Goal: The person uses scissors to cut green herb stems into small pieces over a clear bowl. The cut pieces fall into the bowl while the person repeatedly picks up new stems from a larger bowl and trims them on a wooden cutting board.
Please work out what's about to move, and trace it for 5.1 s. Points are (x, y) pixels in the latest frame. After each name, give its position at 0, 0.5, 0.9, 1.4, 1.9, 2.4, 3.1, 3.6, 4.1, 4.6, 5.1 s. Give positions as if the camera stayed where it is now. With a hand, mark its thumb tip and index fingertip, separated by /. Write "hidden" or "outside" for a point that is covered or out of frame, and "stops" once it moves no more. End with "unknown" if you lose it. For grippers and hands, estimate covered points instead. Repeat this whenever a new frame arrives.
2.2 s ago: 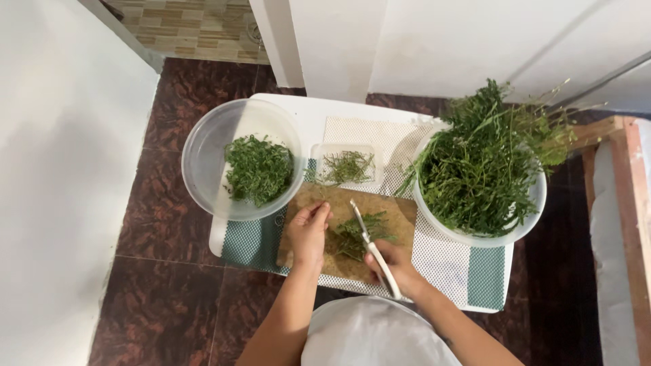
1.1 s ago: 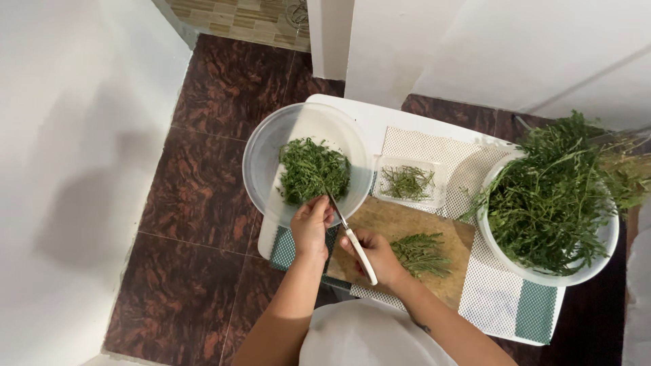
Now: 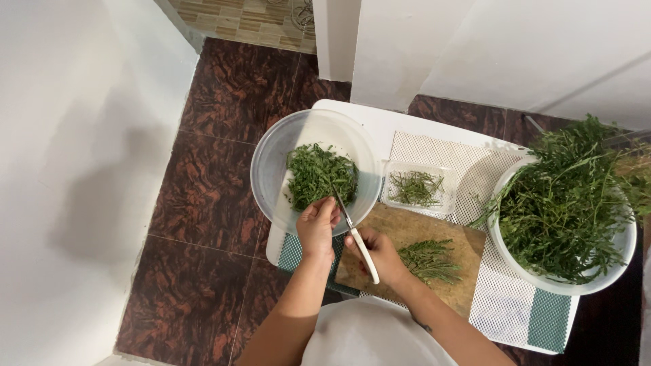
white-handled scissors: (355, 234) (357, 226) (357, 227) (362, 225) (361, 225) (368, 227) (369, 231) (371, 226) (380, 210) (374, 210) (370, 208)
green herb sprig: (334, 190) (337, 192) (334, 192) (320, 202) (319, 204) (315, 203) (316, 212) (318, 206) (323, 188) (323, 199) (321, 194)
left hand: (330, 200)/(331, 200) (336, 203)/(338, 203) (331, 203)/(332, 202) (301, 208)/(301, 206) (298, 212)/(294, 210) (293, 210)/(292, 211) (292, 215)/(291, 215) (297, 205)/(295, 204) (302, 186)/(302, 189) (308, 200)/(308, 202) (311, 194)/(312, 196)
right hand: (347, 238)/(350, 245) (349, 230)/(349, 236) (350, 232)/(350, 242) (357, 235)/(365, 245) (352, 235)/(365, 243) (361, 236)/(364, 234) (364, 246)/(365, 239) (364, 240)/(372, 240) (374, 220)/(371, 216) (368, 226)/(375, 222) (366, 224)/(371, 220)

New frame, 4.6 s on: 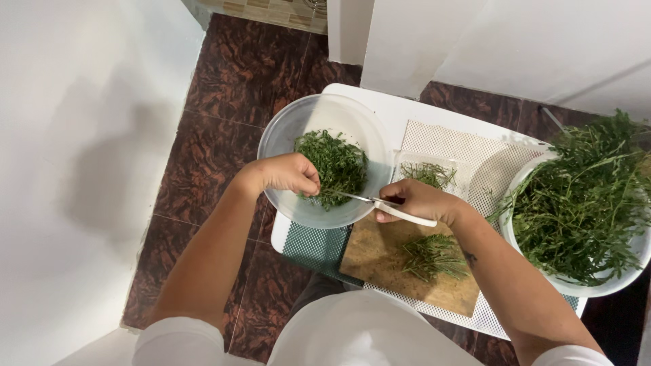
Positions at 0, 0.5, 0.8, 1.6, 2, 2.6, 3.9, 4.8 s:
white-handled scissors: (382, 206) (379, 204) (378, 202) (385, 203) (401, 228) (446, 232) (476, 300) (414, 247)
green herb sprig: (331, 192) (329, 187) (327, 184) (315, 173) (373, 180) (428, 181) hidden hidden
green herb sprig: hidden hidden hidden hidden hidden hidden (436, 260) (394, 185)
left hand: (315, 192)/(315, 194) (318, 186)/(319, 188) (318, 183)/(318, 185) (308, 174)/(310, 171) (371, 187)/(368, 173) (421, 190)/(420, 174) (427, 258)/(425, 256) (388, 210)/(386, 205)
right hand: (376, 222)/(383, 218) (374, 220)/(378, 216) (372, 217)/(376, 215) (377, 206)/(380, 205) (394, 232)/(399, 249) (438, 232)/(436, 247) (463, 310)/(464, 304) (409, 257)/(412, 263)

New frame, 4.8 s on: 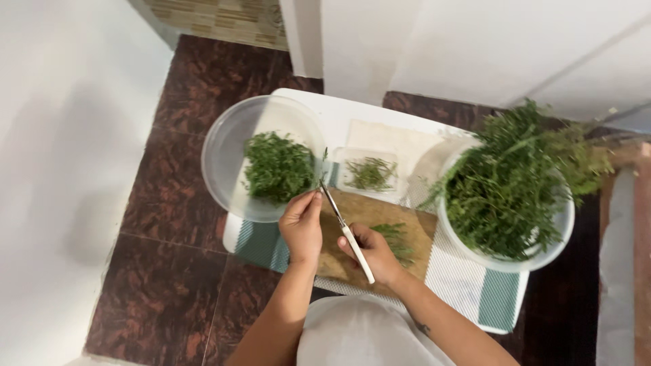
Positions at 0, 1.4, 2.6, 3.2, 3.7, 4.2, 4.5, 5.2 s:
white-handled scissors: (346, 231) (303, 210) (323, 204) (320, 206) (304, 203) (301, 200) (303, 197) (326, 209)
green herb sprig: (322, 173) (277, 167) (267, 184) (258, 181) (257, 177) (257, 173) (261, 171) (278, 166)
left hand: (318, 196)/(317, 192) (273, 179)/(274, 176) (250, 186)/(255, 185) (242, 177)/(246, 176) (243, 174)/(245, 174) (244, 170)/(245, 171) (248, 166)/(249, 167) (272, 167)/(273, 165)
right hand: (340, 239)/(346, 246) (295, 213)/(300, 227) (313, 212)/(318, 214) (312, 217)/(319, 222) (298, 214)/(306, 217) (295, 213)/(302, 217) (296, 208)/(305, 212) (318, 213)/(322, 223)

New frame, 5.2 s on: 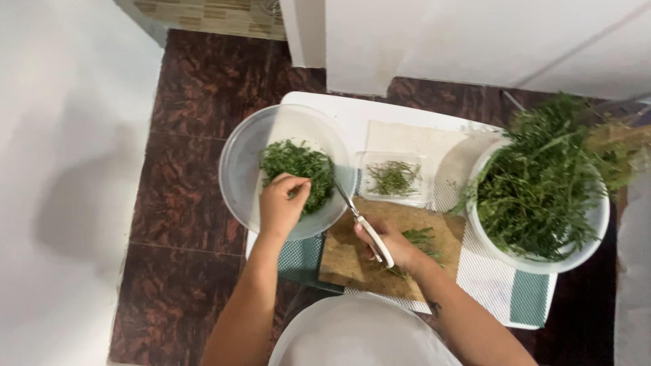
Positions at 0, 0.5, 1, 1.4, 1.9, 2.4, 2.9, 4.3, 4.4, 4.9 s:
white-handled scissors: (362, 221) (412, 221) (430, 227) (457, 258) (457, 281) (464, 278) (456, 270) (346, 213) (344, 215) (335, 210)
green herb sprig: (314, 183) (389, 180) (396, 179) hidden hidden hidden hidden hidden hidden hidden
green herb sprig: hidden hidden hidden hidden hidden (416, 255) (392, 218) (302, 195) stops
left hand: (309, 185)/(308, 182) (383, 184)/(381, 184) (391, 185)/(385, 186) (392, 234)/(392, 228) (391, 257)/(390, 246) (401, 256)/(398, 255) (391, 232)/(386, 232) (289, 203)/(285, 205) stops
right hand: (356, 226)/(359, 234) (405, 224)/(407, 239) (425, 227)/(421, 233) (451, 263)/(446, 268) (449, 287)/(448, 292) (457, 285)/(457, 291) (449, 276)/(447, 285) (334, 226)/(359, 222) (333, 229)/(359, 225) (324, 220)/(347, 219)

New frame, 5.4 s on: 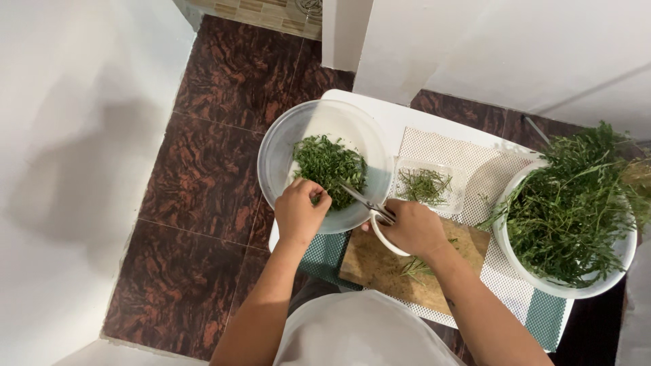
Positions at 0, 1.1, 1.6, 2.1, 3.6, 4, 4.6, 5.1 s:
white-handled scissors: (374, 212) (358, 223) (355, 227) (362, 225) (360, 221) (359, 220) (373, 227) (431, 241)
green herb sprig: (337, 191) (329, 183) (327, 183) (330, 183) (334, 186) (332, 187) (336, 186) (414, 192)
left hand: (327, 195)/(320, 195) (319, 194)/(316, 196) (322, 194)/(319, 195) (322, 193)/(321, 195) (325, 195)/(325, 196) (326, 196)/(327, 198) (330, 194)/(332, 195) (408, 198)/(404, 196)
right hand: (362, 225)/(390, 222) (350, 229)/(354, 238) (349, 231)/(353, 246) (355, 230)/(354, 236) (353, 224)/(352, 232) (352, 223)/(355, 236) (365, 232)/(373, 248) (424, 243)/(427, 257)

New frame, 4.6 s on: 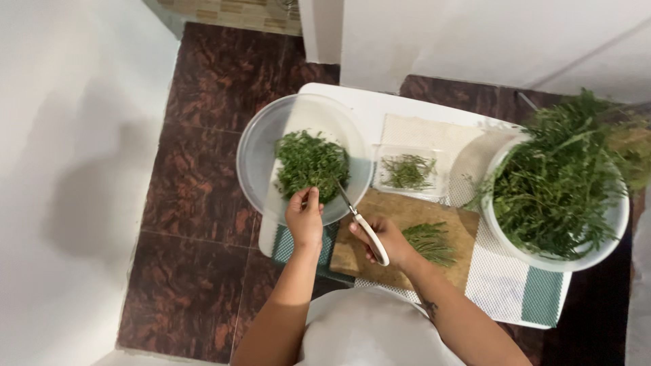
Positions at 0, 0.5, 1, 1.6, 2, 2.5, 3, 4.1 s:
white-handled scissors: (359, 219) (417, 227) (441, 215) (472, 255) (467, 273) (478, 277) (491, 271) (354, 231)
green herb sprig: (319, 182) (397, 180) (419, 175) hidden hidden hidden hidden hidden
leafy green herb sprig: hidden hidden hidden hidden (425, 256) (429, 260) (432, 244) (314, 166)
left hand: (314, 190)/(317, 191) (391, 186)/(388, 185) (413, 178)/(408, 179) (420, 235)/(411, 234) (401, 276)/(399, 265) (406, 275)/(401, 273) (409, 260)/(406, 261) (313, 196)/(315, 195)
right hand: (350, 224)/(361, 240) (411, 230)/(415, 244) (434, 214)/(435, 236) (465, 261)/(461, 265) (459, 279)/(460, 286) (470, 284)/(469, 288) (480, 278)/(478, 281) (349, 237)/(353, 245)

